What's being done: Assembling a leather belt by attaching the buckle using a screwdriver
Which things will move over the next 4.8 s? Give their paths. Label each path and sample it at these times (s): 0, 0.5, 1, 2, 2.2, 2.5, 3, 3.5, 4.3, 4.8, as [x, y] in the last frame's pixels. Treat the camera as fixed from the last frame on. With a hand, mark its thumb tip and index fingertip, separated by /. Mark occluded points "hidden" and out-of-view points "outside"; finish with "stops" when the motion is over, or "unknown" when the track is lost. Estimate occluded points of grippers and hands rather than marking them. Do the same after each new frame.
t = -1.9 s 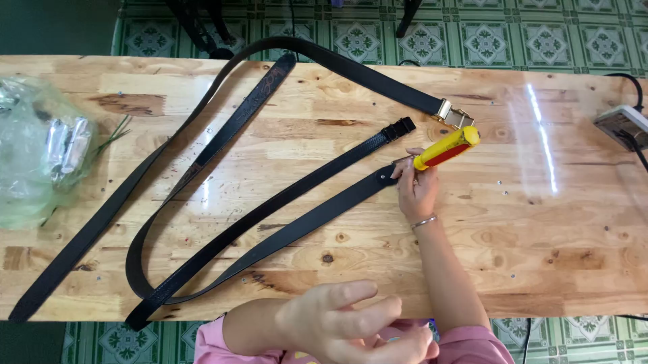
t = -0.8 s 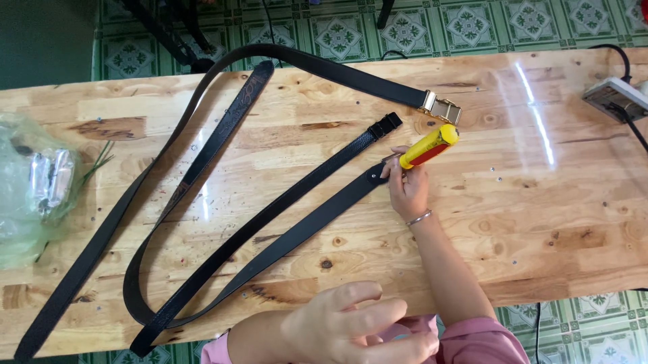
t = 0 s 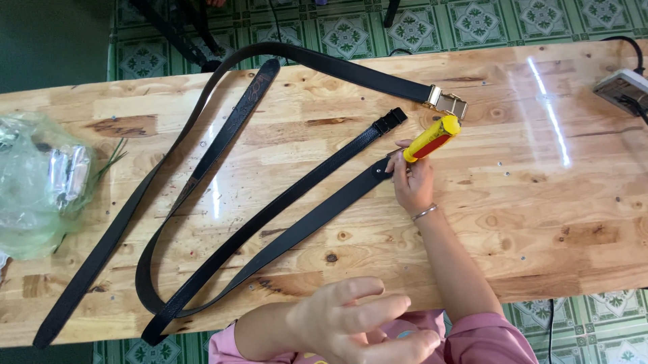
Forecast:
yellow and red screwdriver: [429, 141] [429, 141] [442, 146] [426, 154] stops
left hand: [429, 332]/[433, 337] [396, 347]/[411, 333] [420, 348]/[401, 330] [412, 336]/[414, 342] [413, 342]/[397, 337] [407, 338]/[400, 332] [422, 360]/[403, 337] [413, 335]/[403, 337] [420, 353]/[410, 335] [414, 341]/[422, 341]
right hand: [401, 153]/[397, 146] [401, 154]/[397, 154] [410, 153]/[393, 175] [396, 159]/[384, 178] stops

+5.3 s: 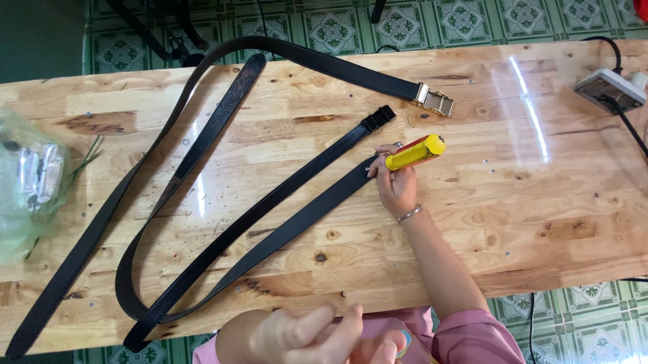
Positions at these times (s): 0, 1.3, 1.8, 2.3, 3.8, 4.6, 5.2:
left hand: [405, 346]/[396, 337] [392, 327]/[402, 328] [401, 330]/[410, 330] outside/[385, 357] outside outside outside

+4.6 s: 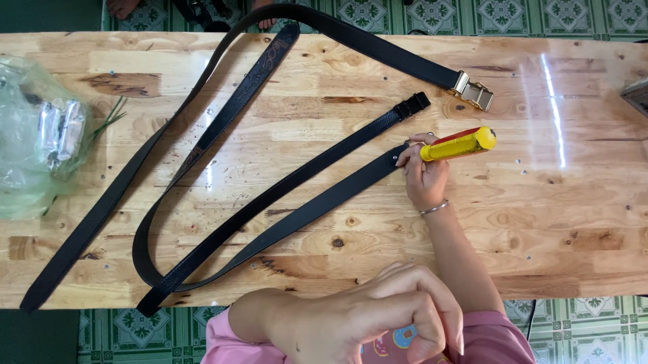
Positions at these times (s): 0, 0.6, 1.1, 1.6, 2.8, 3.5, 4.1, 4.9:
yellow and red screwdriver: [455, 146] [455, 145] [454, 145] [456, 144] [456, 146] [462, 142] [463, 141] [467, 135]
left hand: outside/[408, 360] outside/[401, 363] outside outside outside [412, 356]/outside outside [400, 173]/[387, 154]
right hand: [419, 146]/[402, 164] [418, 147]/[401, 166] [419, 147]/[401, 166] [420, 145]/[402, 165] [420, 146]/[405, 159] [422, 144]/[411, 148] [425, 144]/[405, 167] [429, 142]/[425, 135]

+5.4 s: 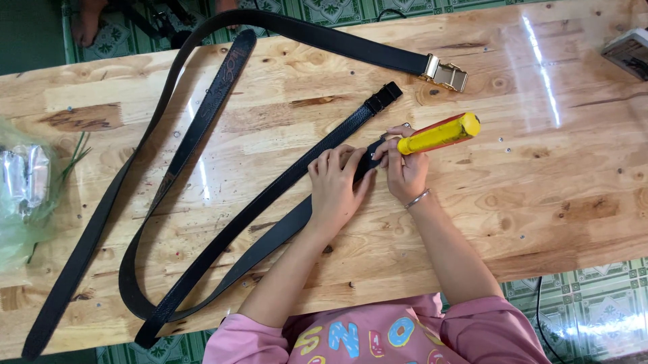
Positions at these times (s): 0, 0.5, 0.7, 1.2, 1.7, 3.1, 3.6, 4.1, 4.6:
yellow and red screwdriver: [435, 135] [433, 136] [419, 123] [418, 122] [424, 121] [405, 133] [400, 136] [424, 136] [427, 140]
left hand: [373, 171]/[363, 152] [373, 170]/[364, 157] [373, 170]/[364, 156] [373, 171]/[364, 156] [374, 173]/[362, 158] [385, 158]/[388, 159] [391, 156]/[384, 151] [391, 156]/[389, 153] [425, 167]/[469, 122]
right hand: [398, 140]/[393, 133] [395, 140]/[389, 132] [383, 137]/[385, 112] [374, 144]/[398, 123] [383, 142]/[392, 124] [384, 150]/[410, 135] [397, 154]/[387, 136] [389, 146]/[412, 124] [415, 138]/[401, 124]

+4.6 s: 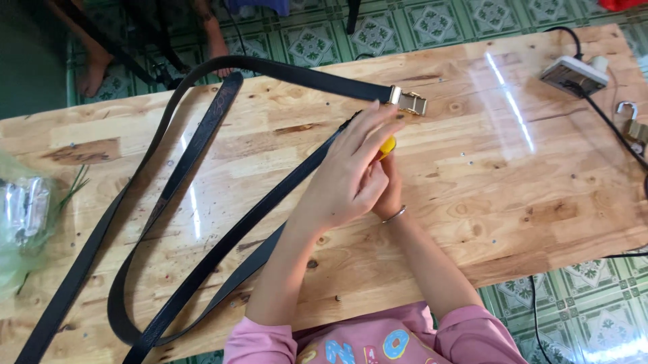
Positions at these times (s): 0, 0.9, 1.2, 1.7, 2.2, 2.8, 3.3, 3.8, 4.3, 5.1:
yellow and red screwdriver: [386, 149] [381, 154] [377, 163] [372, 146] [384, 147] [390, 146] [379, 155] [360, 143] [354, 139] [360, 144]
left hand: [379, 166]/[405, 124] [386, 161]/[386, 139] [393, 154]/[366, 143] [388, 159]/[388, 159] [391, 156]/[381, 155] [386, 149]/[379, 152] [380, 152]/[390, 128] [378, 155]/[381, 131] [358, 143]/[366, 123] [371, 144]/[375, 126]
right hand: [381, 152]/[367, 140] [380, 148]/[367, 137] [384, 152]/[374, 143] [390, 162]/[383, 152] [393, 166]/[388, 156] [388, 167]/[387, 157] [359, 159]/[361, 146] [358, 161]/[360, 147] [345, 173]/[363, 150] [345, 168]/[353, 154]

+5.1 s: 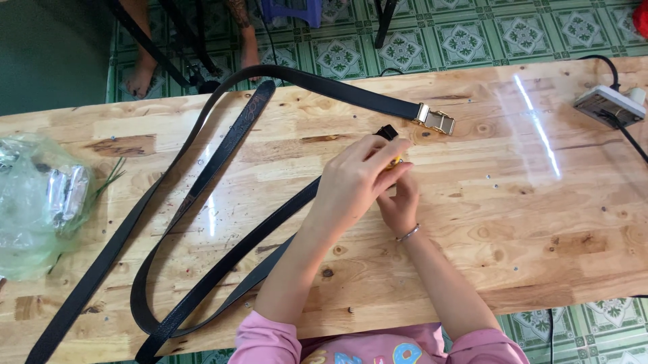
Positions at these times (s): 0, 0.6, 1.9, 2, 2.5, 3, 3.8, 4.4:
yellow and red screwdriver: [393, 162] [384, 150] [393, 140] [396, 152] [389, 155] [389, 155] [386, 148] [382, 146]
left hand: [404, 163]/[410, 145] [395, 164]/[418, 144] [388, 164]/[416, 131] [384, 160]/[410, 130] [400, 159]/[407, 129] [394, 161]/[402, 139] [393, 157]/[396, 131] [394, 154]/[393, 129]
right hand: [370, 181]/[379, 169] [375, 177]/[373, 175] [380, 173]/[378, 168] [380, 176]/[380, 173] [376, 180]/[380, 170] [369, 185]/[372, 174] [381, 187]/[376, 178] [420, 160]/[412, 154]

